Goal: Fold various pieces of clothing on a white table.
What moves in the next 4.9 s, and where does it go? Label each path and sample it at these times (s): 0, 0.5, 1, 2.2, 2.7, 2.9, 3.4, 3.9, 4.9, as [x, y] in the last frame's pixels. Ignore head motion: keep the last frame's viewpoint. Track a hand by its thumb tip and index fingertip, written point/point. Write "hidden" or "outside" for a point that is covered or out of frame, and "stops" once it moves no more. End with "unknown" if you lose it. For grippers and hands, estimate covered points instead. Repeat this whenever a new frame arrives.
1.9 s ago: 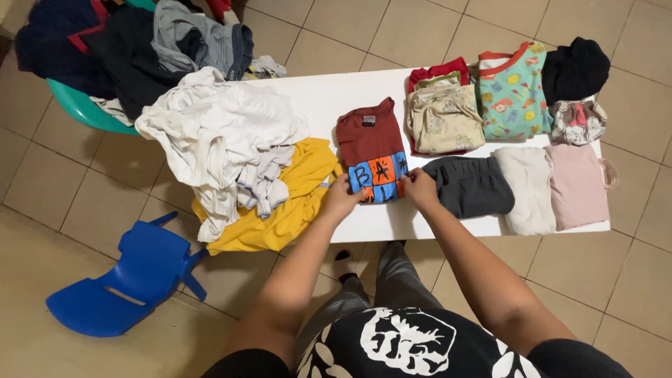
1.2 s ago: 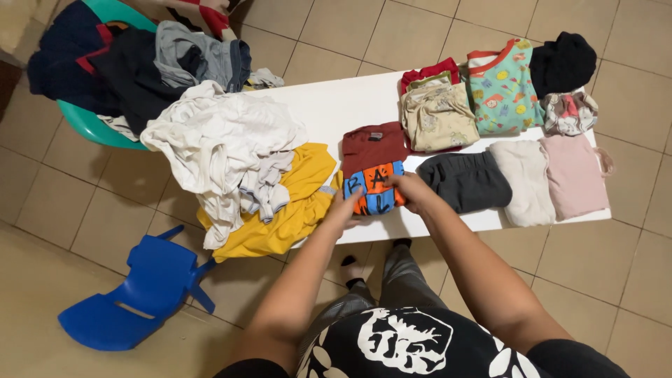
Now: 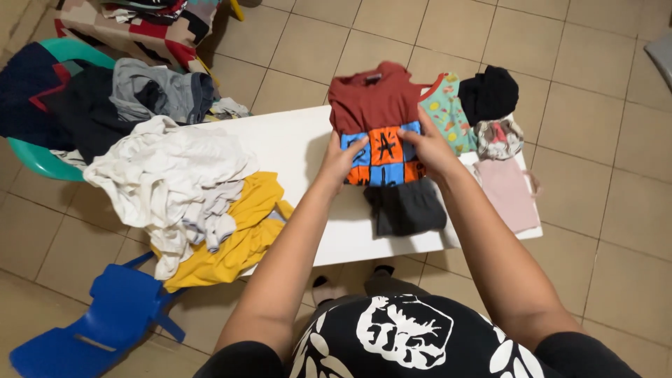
maroon T-shirt with blue and orange print: [378, 126] [420, 76] [392, 113] [312, 116] [436, 76] [437, 104] [472, 88] stops
folded beige patterned clothes: [365, 144] [365, 144] [365, 144] [365, 144] [365, 144] [371, 143] [368, 137] [350, 132] [378, 152]
folded bright red shirt: [360, 108] [360, 108] [360, 108] [360, 108] [360, 108] [360, 108] [360, 108] [375, 142] [457, 48]
left hand: [366, 138]/[355, 117] [382, 124]/[368, 109] [372, 157]/[356, 152] [318, 157]/[309, 137] [398, 130]/[378, 113] [371, 156]/[357, 142] [358, 163]/[362, 143] [343, 149]/[337, 133] [368, 174]/[375, 163]
right hand: [399, 132]/[407, 99] [410, 114]/[413, 87] [403, 157]/[406, 144] [372, 160]/[375, 151] [446, 122]/[450, 103] [451, 153]/[465, 139] [419, 157]/[413, 137] [390, 177]/[373, 158] [468, 93]/[458, 76]

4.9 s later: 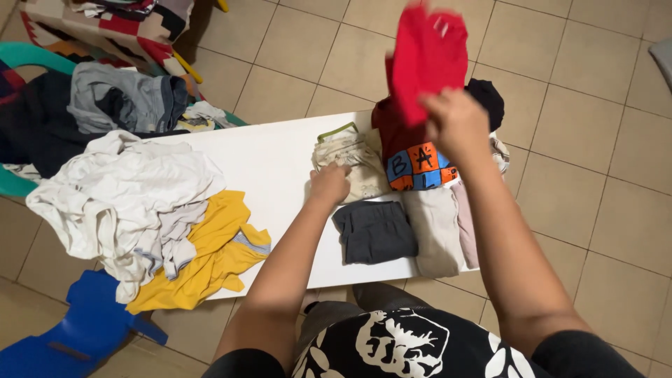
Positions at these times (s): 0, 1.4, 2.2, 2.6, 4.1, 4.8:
folded beige patterned clothes: [352, 164] [337, 162] stops
folded bright red shirt: [428, 61] [402, 134] stops
white T-shirt with dark print: [122, 189] [122, 189] [78, 209] [93, 204] [182, 206] [112, 185]
left hand: [340, 187]/[348, 175] [261, 184]/[264, 173] [111, 239]/[114, 234] [102, 226]/[61, 215] outside outside
right hand: [434, 116]/[423, 98] [346, 178]/[342, 159] [200, 218]/[186, 188] [144, 216]/[134, 208] [284, 128]/[268, 115] [104, 82]/[92, 43]

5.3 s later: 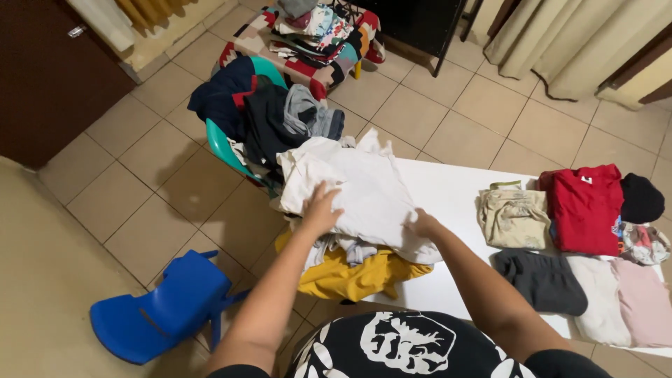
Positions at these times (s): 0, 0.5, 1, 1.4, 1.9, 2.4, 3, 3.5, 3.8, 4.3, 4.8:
white T-shirt with dark print: [359, 194] [350, 198] [343, 195] [363, 201] [383, 213] [383, 205] [365, 202] [359, 206] [356, 209] [355, 214] [351, 210]
left hand: [343, 212]/[340, 190] [335, 220]/[336, 204] [410, 256]/[400, 212] [414, 221]/[415, 206] [425, 254]/[423, 249] [408, 230]/[412, 231] [396, 231]/[397, 228] [385, 232]/[390, 232] [389, 231]/[391, 231] [397, 231]/[396, 225] [394, 225]/[377, 211]
right hand: [403, 224]/[417, 208] [408, 245]/[418, 253] [405, 202]/[404, 200] [428, 218]/[427, 199] [441, 242]/[445, 233] [425, 244]/[438, 231] [402, 248]/[406, 243] [397, 252]/[406, 249] [401, 246]/[403, 243] [405, 247]/[405, 246] [407, 245]/[415, 239]

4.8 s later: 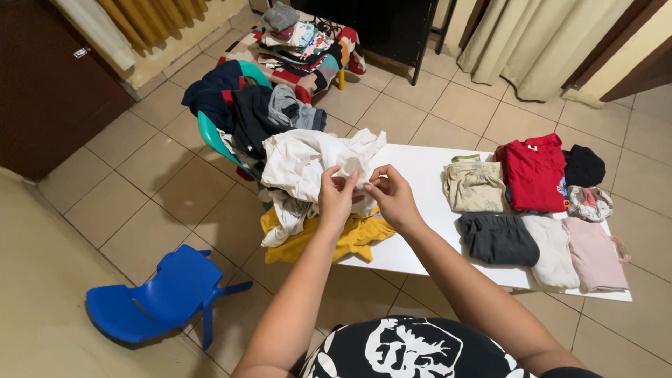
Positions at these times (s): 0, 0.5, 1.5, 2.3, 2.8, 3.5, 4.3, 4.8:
white T-shirt with dark print: [315, 160] [316, 164] [333, 185] [343, 189] [334, 177] [324, 165] [323, 169] [306, 145]
left hand: [355, 175]/[341, 167] [363, 179]/[352, 168] [323, 181]/[325, 169] [336, 199]/[333, 199] [296, 109]/[299, 111] [258, 167]/[262, 159] [305, 153]/[309, 148] [282, 118]/[273, 115]
right hand: [365, 186]/[372, 180] [369, 183]/[374, 156] [351, 207]/[347, 187] [344, 243]/[348, 243] [358, 225]/[360, 223] [393, 148]/[384, 140] [333, 174]/[336, 174] [350, 88]/[350, 104]

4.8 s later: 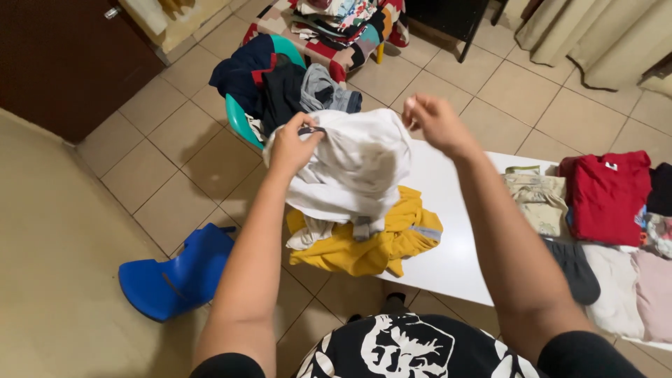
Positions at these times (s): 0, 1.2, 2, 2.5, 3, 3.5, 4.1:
white T-shirt with dark print: [349, 163] [388, 230] [447, 203] [430, 193] [353, 169] [349, 160] [359, 168]
left hand: [323, 132]/[314, 127] [357, 159]/[340, 153] [397, 156]/[411, 155] [346, 158]/[347, 149] [364, 197]/[356, 184] [357, 190]/[354, 187] [370, 199]/[378, 169]
right hand: [405, 104]/[403, 119] [397, 169]/[407, 173] [521, 148]/[524, 148] [494, 122]/[502, 131] [389, 171]/[387, 164] [383, 196]/[381, 193] [387, 193]/[385, 173]

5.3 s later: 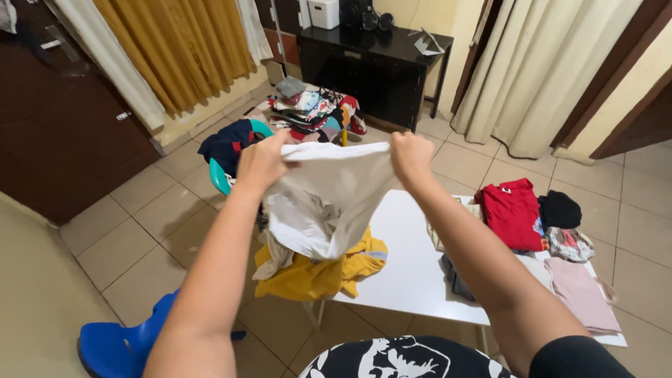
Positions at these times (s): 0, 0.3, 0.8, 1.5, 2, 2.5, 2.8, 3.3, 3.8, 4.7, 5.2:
white T-shirt with dark print: [328, 194] [329, 164] [344, 148] [386, 184] [391, 191] [352, 207] [353, 210] [356, 206] [351, 209] [363, 200] [356, 198]
left hand: [300, 164]/[289, 143] [213, 159]/[210, 155] [250, 88]/[254, 70] [351, 201]/[362, 188] [299, 191]/[296, 179] [318, 222]/[315, 219] [327, 225]/[323, 214] [318, 191]/[320, 196] [320, 198]/[325, 205] [333, 193]/[339, 194] [293, 190]/[284, 190]
right hand: [398, 144]/[396, 142] [443, 118]/[442, 121] [447, 93]/[452, 74] [404, 131]/[400, 118] [473, 157]/[471, 158] [342, 242]/[343, 220] [330, 254]/[324, 237] [329, 227]/[326, 224] [325, 211]/[319, 214] [354, 214]/[351, 199] [385, 194]/[386, 190]

